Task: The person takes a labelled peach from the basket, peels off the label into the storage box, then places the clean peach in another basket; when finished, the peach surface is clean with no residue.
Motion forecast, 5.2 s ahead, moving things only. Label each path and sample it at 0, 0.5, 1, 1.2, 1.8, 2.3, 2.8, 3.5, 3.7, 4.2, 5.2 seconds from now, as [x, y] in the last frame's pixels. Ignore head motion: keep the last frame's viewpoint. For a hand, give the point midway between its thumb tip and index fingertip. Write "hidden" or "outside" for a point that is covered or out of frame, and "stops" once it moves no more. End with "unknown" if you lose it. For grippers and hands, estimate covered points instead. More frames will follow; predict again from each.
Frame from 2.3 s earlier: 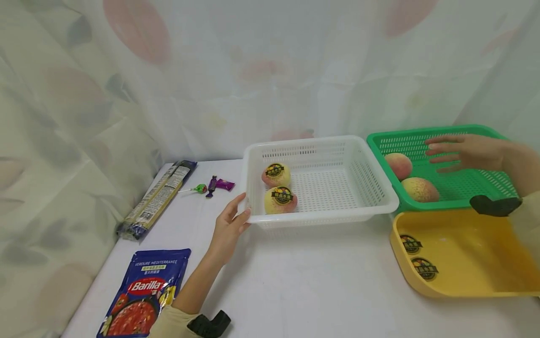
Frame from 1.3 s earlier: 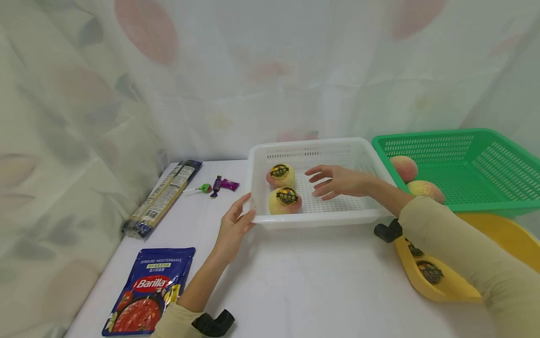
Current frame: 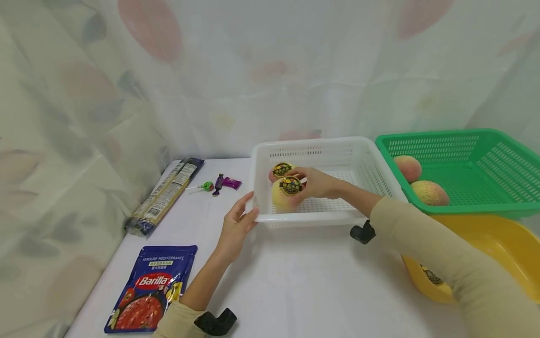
yellow-pink peach: [288, 193] [305, 183] [322, 252] [325, 265] [325, 270] stops
black and gold fruit label: [291, 186] [315, 175] [333, 245] [332, 258] [332, 266] [332, 266] [332, 266] [331, 266] [331, 265] [332, 264] [449, 241]
left hand: [249, 201] [248, 200] [249, 200] [249, 200] [234, 191] [293, 232] [320, 267] stops
right hand: [282, 190] [302, 182] [320, 248] [320, 262] [319, 268] [319, 268] [321, 267] [334, 252] [331, 256] [333, 259] [450, 241]

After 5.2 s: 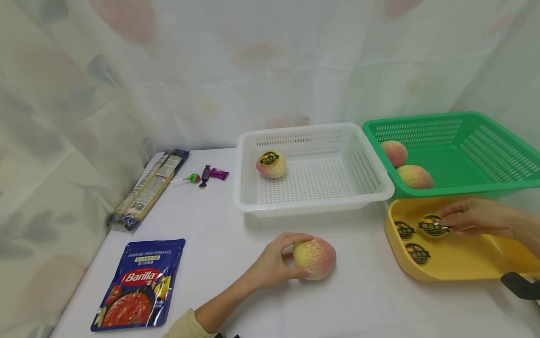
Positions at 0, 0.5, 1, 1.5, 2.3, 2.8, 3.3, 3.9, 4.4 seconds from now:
yellow-pink peach: [315, 259] [315, 259] [314, 259] [315, 259] [315, 259] [313, 259] [314, 259] [314, 259] [331, 238]
left hand: [307, 258] [307, 257] [307, 257] [307, 258] [307, 257] [305, 256] [244, 195] [238, 192] [238, 193]
right hand: [434, 224] [430, 227] [430, 224] [427, 215] [329, 239] [307, 250] [307, 250] [308, 250] [329, 226]

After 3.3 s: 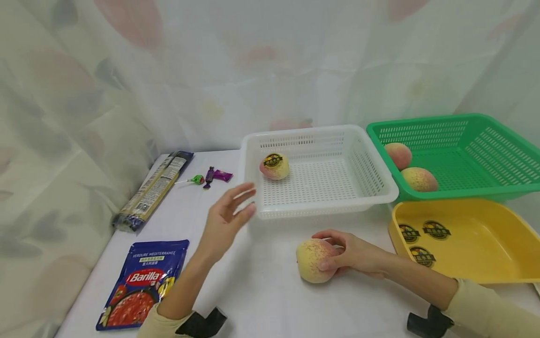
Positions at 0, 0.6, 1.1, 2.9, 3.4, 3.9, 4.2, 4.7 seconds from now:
yellow-pink peach: [317, 261] [317, 261] [334, 240] hidden hidden [429, 156] stops
right hand: [310, 252] [311, 252] [332, 228] unknown

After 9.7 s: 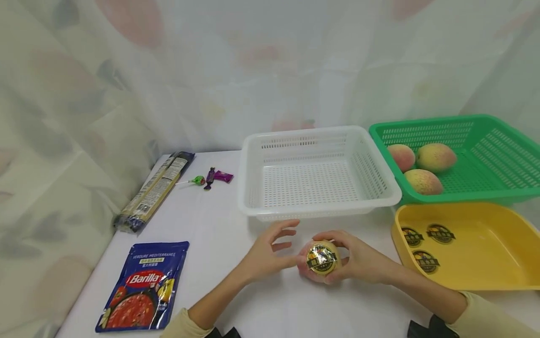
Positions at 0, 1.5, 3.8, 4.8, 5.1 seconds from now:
black and gold fruit label: [321, 259] [321, 258] [455, 261] stops
left hand: [296, 240] [314, 259] stops
right hand: [314, 260] [326, 254] [452, 237] [319, 247] [315, 249]

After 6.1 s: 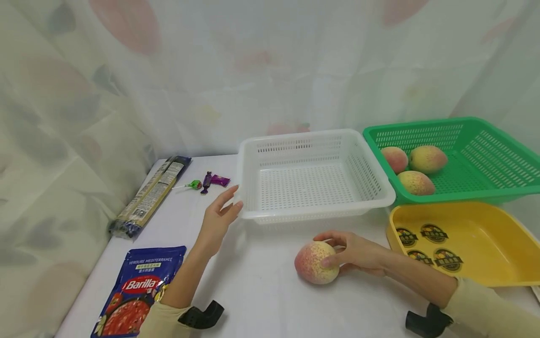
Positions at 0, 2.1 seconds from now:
yellow-pink peach: [317, 263] [451, 181]
right hand: [312, 252] [450, 172]

